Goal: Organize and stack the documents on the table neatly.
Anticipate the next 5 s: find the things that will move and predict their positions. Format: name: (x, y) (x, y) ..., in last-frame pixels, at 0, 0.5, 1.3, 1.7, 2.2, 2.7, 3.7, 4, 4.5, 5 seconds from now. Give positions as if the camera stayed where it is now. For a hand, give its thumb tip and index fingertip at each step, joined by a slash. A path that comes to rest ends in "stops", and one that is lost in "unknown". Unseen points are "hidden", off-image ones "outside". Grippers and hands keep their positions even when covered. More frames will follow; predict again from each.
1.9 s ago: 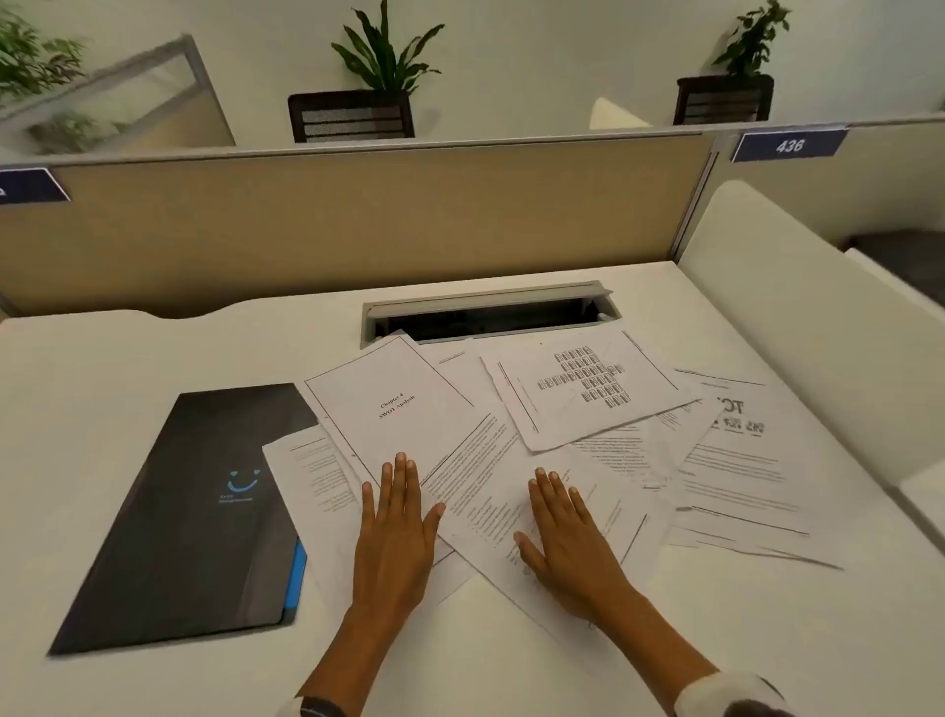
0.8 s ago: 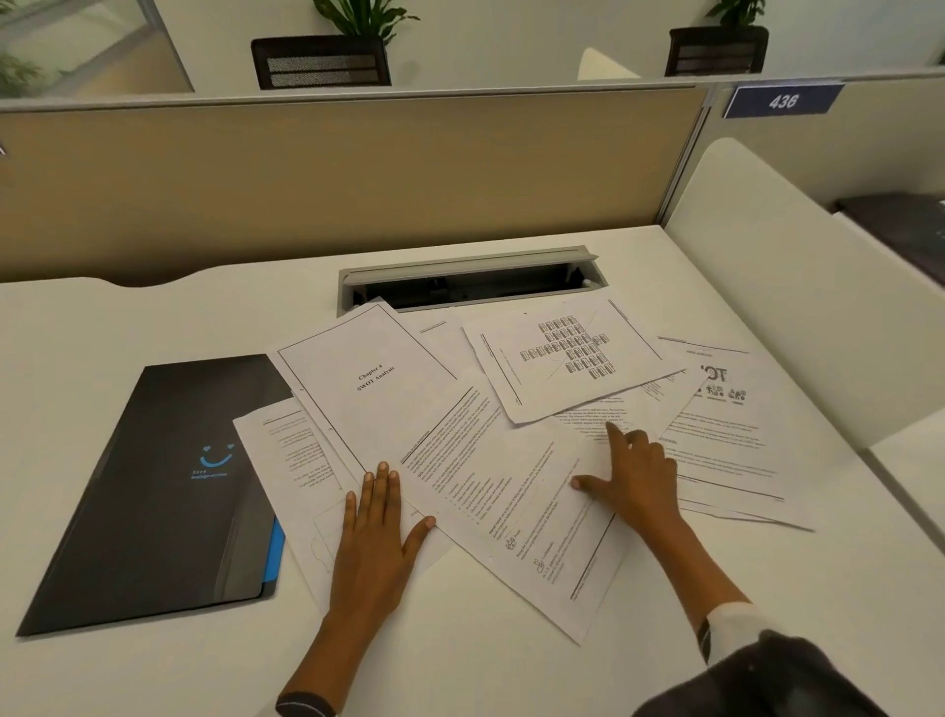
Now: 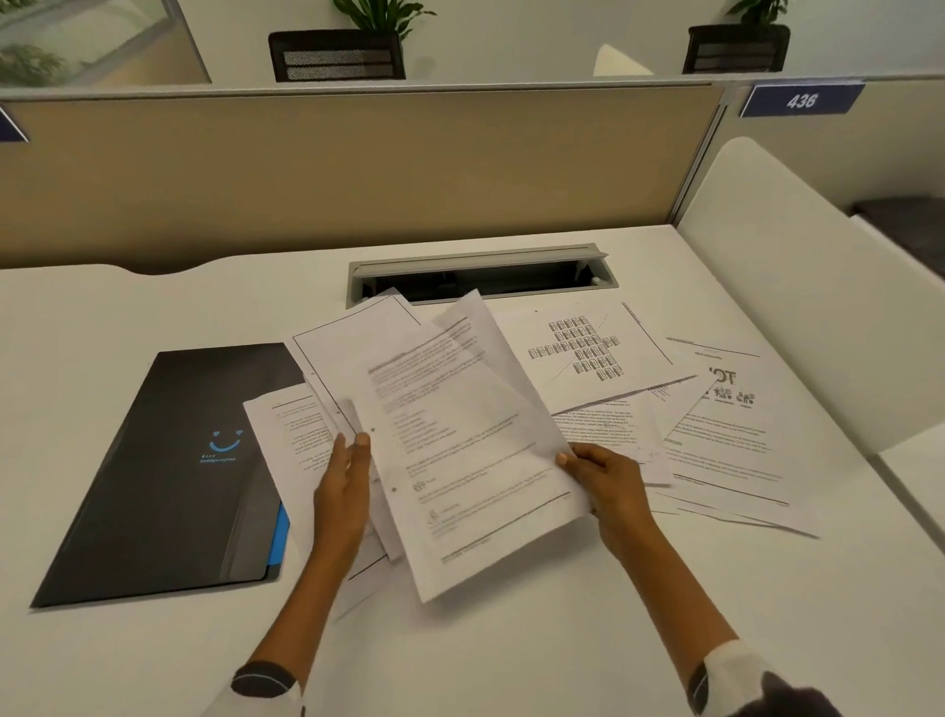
printed sheet with short text sections: (465, 441) (382, 427) (384, 457) (387, 460) (395, 459) (391, 493) hidden hidden hidden hidden
sheet with organization chart: (580, 350) (580, 350) (544, 349) (538, 375) (540, 375) (438, 407) (412, 449) (418, 453) hidden hidden
sheet with dense paragraphs: (605, 424) (605, 424) (605, 424) (605, 424) (605, 424) (605, 424) (597, 392) (535, 386) (476, 432) (438, 442)
full-page text sheets: (676, 396) (676, 396) (676, 396) (676, 396) (676, 396) (676, 396) (676, 396) (676, 396) (676, 396) (634, 396)
left hand: (363, 441)/(346, 425) (321, 440)/(317, 424) (330, 465)/(329, 452) (335, 468)/(333, 455) (343, 472)/(339, 455) (336, 454)/(339, 442) (362, 479)/(353, 455) (367, 468)/(362, 449) (387, 466)/(375, 443) (370, 478)/(365, 456)
right hand: (553, 457)/(552, 450) (494, 432)/(505, 415) (564, 466)/(551, 452) (624, 434)/(631, 449) (593, 428)/(613, 424) (512, 460)/(521, 449) (653, 431)/(660, 439) (568, 434)/(574, 440) (509, 479)/(512, 476) (621, 439)/(697, 436)

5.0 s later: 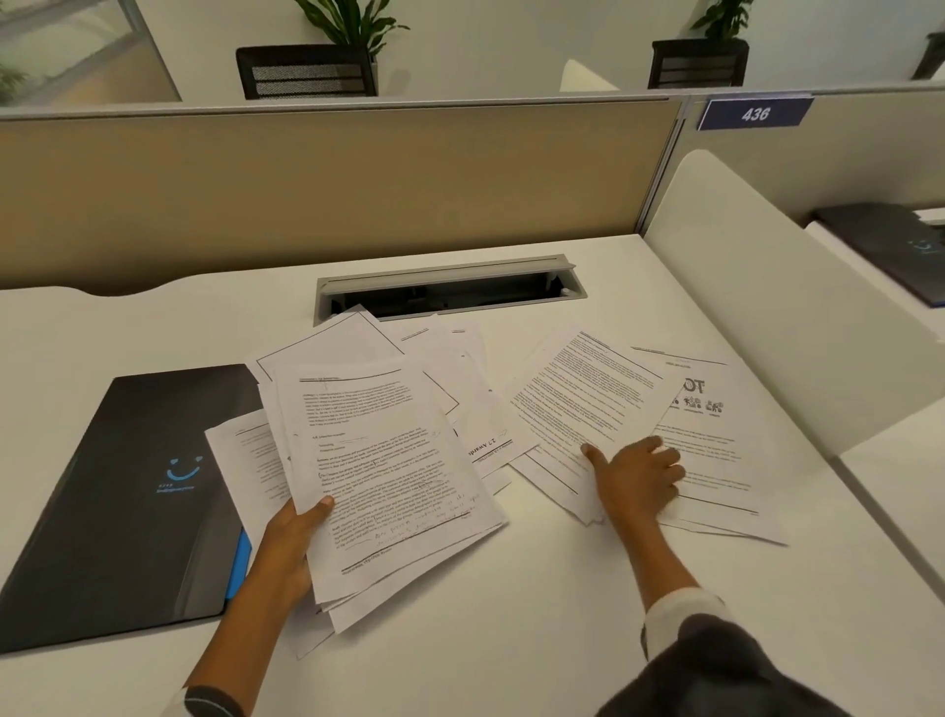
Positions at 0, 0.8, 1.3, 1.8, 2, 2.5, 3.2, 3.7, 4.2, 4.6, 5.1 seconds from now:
full-page text sheets: (586, 414) (640, 365) (427, 459) (420, 479) (416, 478) (422, 481) (401, 485) (376, 490) hidden hidden hidden
SWOT heading sheets: (697, 439) (697, 439) (697, 439) (697, 439) (671, 432) (631, 437) (566, 382) (438, 354) (394, 485) (381, 408) (414, 413)
left hand: (334, 501)/(329, 478) (338, 500)/(336, 475) (369, 483)/(373, 468) (367, 493)/(364, 472) (361, 494)/(359, 470) (363, 497)/(360, 471) (362, 494)/(360, 471) (359, 497)/(359, 472) (358, 481)/(362, 471) (357, 436)/(363, 419) (396, 420)/(374, 390)
right hand: (589, 451)/(662, 445) (652, 411)/(653, 418) (500, 463)/(517, 474) (591, 441)/(594, 445) (681, 469)/(749, 467) (648, 486)/(712, 473) (623, 435)/(625, 436) (518, 429)/(512, 431) (489, 478)/(496, 484) (491, 397)/(509, 362) (492, 388)/(489, 352)

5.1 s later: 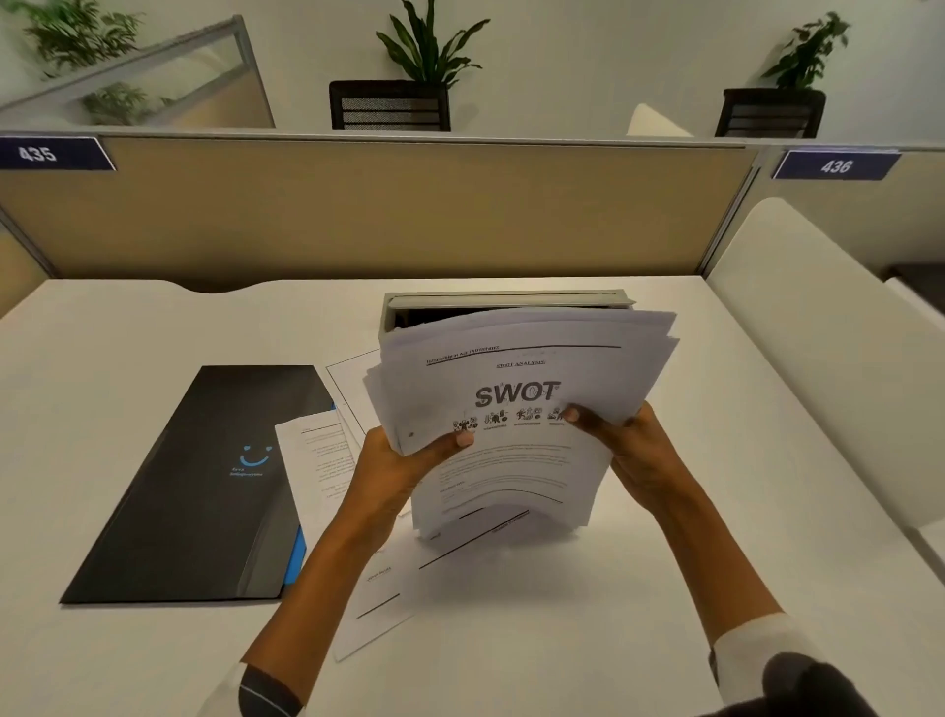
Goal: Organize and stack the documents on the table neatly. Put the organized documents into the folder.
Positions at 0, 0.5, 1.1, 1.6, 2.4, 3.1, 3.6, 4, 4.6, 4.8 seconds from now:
SWOT heading sheets: (514, 426) (514, 434) (505, 430) (528, 419) (509, 425) (670, 465) stops
bordered chapter title sheet: (353, 392) (353, 392) (353, 392) (353, 392) (353, 392) (353, 392) (353, 392) (436, 408) (407, 460) (381, 477)
left hand: (471, 433)/(452, 402) (402, 339)/(424, 337) (371, 404)/(402, 382) (400, 419)/(449, 414) (452, 472)/(451, 453) (407, 525)/(377, 484) (406, 534)/(381, 483) (406, 539)/(383, 488) (346, 472)/(344, 473) (325, 496)/(321, 485)
right hand: (562, 413)/(560, 378) (553, 429)/(556, 384) (541, 462)/(540, 435) (543, 472)/(549, 439) (567, 486)/(561, 481) (729, 509)/(743, 520) (563, 449)/(584, 431) (500, 455)/(534, 441) (491, 518)/(494, 512) (518, 490)/(518, 507)

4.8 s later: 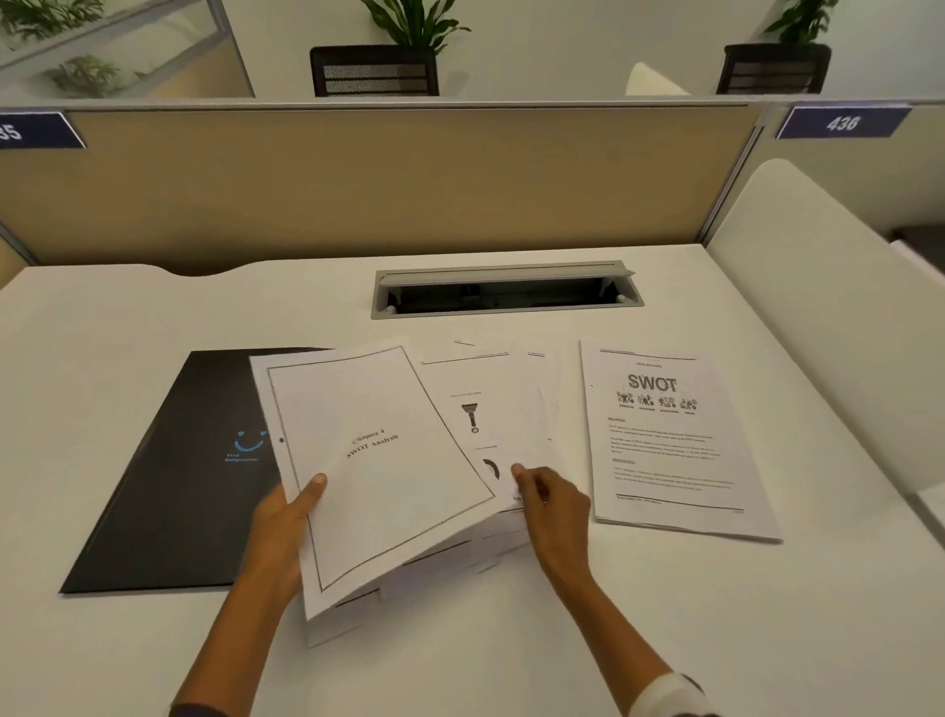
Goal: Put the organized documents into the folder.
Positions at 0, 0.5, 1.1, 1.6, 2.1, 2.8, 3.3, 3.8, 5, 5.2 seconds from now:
bordered chapter title sheet: (375, 458) (332, 449) (355, 540) hidden hidden hidden hidden hidden hidden hidden
sheet with trophy pictures: (478, 436) (478, 435) (391, 471) (406, 487) (430, 422) (285, 400) (222, 421) (240, 415) (262, 420) (262, 420)
sheet with text and table: (326, 467) (326, 467) (326, 467) (326, 467) (326, 467) (326, 467) (394, 488) (475, 433) (466, 427) (464, 425)
left hand: (322, 479)/(318, 468) (303, 485)/(302, 482) (307, 473)/(341, 491) (360, 487)/(355, 475) (457, 483)/(456, 437) (260, 441)/(250, 424) (221, 469)/(219, 470) (236, 461)/(231, 460) (253, 467)/(246, 463) (254, 469)/(247, 465)
right hand: (517, 467)/(518, 484) (547, 455)/(566, 451) (467, 489)/(485, 480) (495, 475)/(535, 473) (513, 472)/(533, 464) (527, 412)/(545, 435) (446, 509)/(486, 476) (519, 461)/(542, 486) (493, 486)/(539, 461) (512, 478)/(536, 467)

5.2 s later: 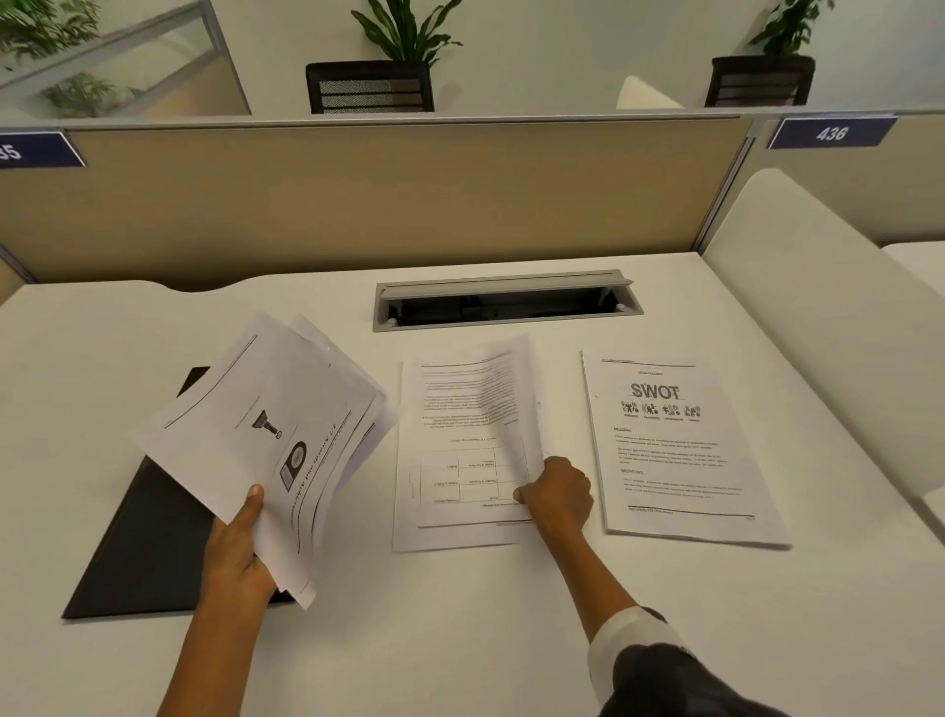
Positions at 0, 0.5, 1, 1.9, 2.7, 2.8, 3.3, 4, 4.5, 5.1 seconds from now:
sheet with trophy pictures: (273, 439) (280, 445) (391, 480) hidden hidden hidden hidden hidden hidden hidden
sheet with text and table: (472, 439) (471, 457) (561, 400) (448, 493) (489, 449) (488, 438) (475, 422) (701, 434) (688, 436) (639, 434)
left hand: (260, 487)/(252, 483) (271, 491)/(261, 485) (353, 505)/(345, 488) (398, 499)/(391, 482) (430, 462)/(411, 424) (438, 457)/(411, 420) (432, 471)/(416, 455) (577, 481)/(573, 468) (619, 488)/(597, 443) (586, 493)/(562, 450)
right hand: (519, 490)/(542, 478) (539, 480)/(551, 455) (623, 398)/(641, 387) (520, 506)/(541, 506) (521, 458)/(525, 406) (520, 452)/(524, 404) (524, 479)/(527, 465) (746, 491)/(756, 498) (735, 466)/(768, 492) (682, 452)/(710, 464)

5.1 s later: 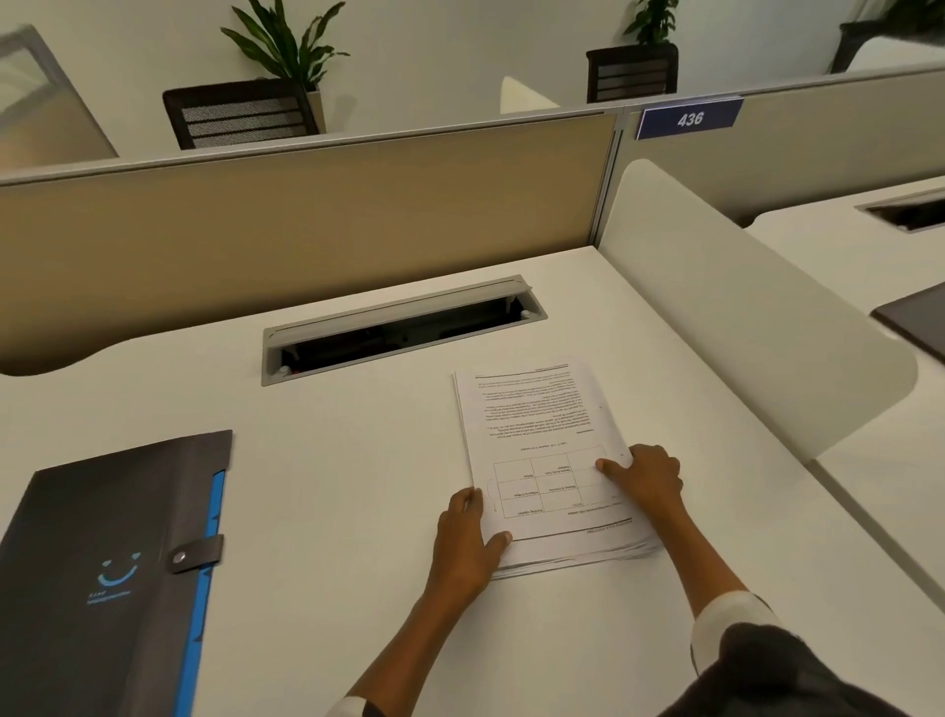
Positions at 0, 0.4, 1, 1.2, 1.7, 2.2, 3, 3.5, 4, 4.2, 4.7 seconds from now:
black folder with blue smiley: (92, 591) (92, 591) (92, 591) (92, 591) (92, 591) (92, 591) (92, 591) (168, 571) (244, 564) (244, 566) (255, 565)
sheet with text and table: (543, 458) (489, 477) (386, 444) (397, 474) (403, 474) (396, 490) (443, 515) (426, 521) stops
left hand: (502, 529)/(474, 485) (439, 552)/(415, 513) (306, 465)/(301, 437) (320, 503)/(322, 475) (342, 511)/(333, 489) (349, 512)/(345, 502) (225, 594)/(200, 579) (237, 605)/(191, 586) (310, 620)/(266, 576) (314, 620)/(267, 576) (319, 617)/(275, 573)
right hand: (596, 460)/(626, 465) (547, 469)/(550, 468) (483, 463)/(469, 444) (474, 495)/(462, 472) (463, 510)/(457, 488) (469, 516)/(469, 511) (504, 514)/(523, 528) (459, 506)/(474, 476) (294, 560)/(300, 510) (290, 557)/(299, 498) (285, 531)/(307, 509)

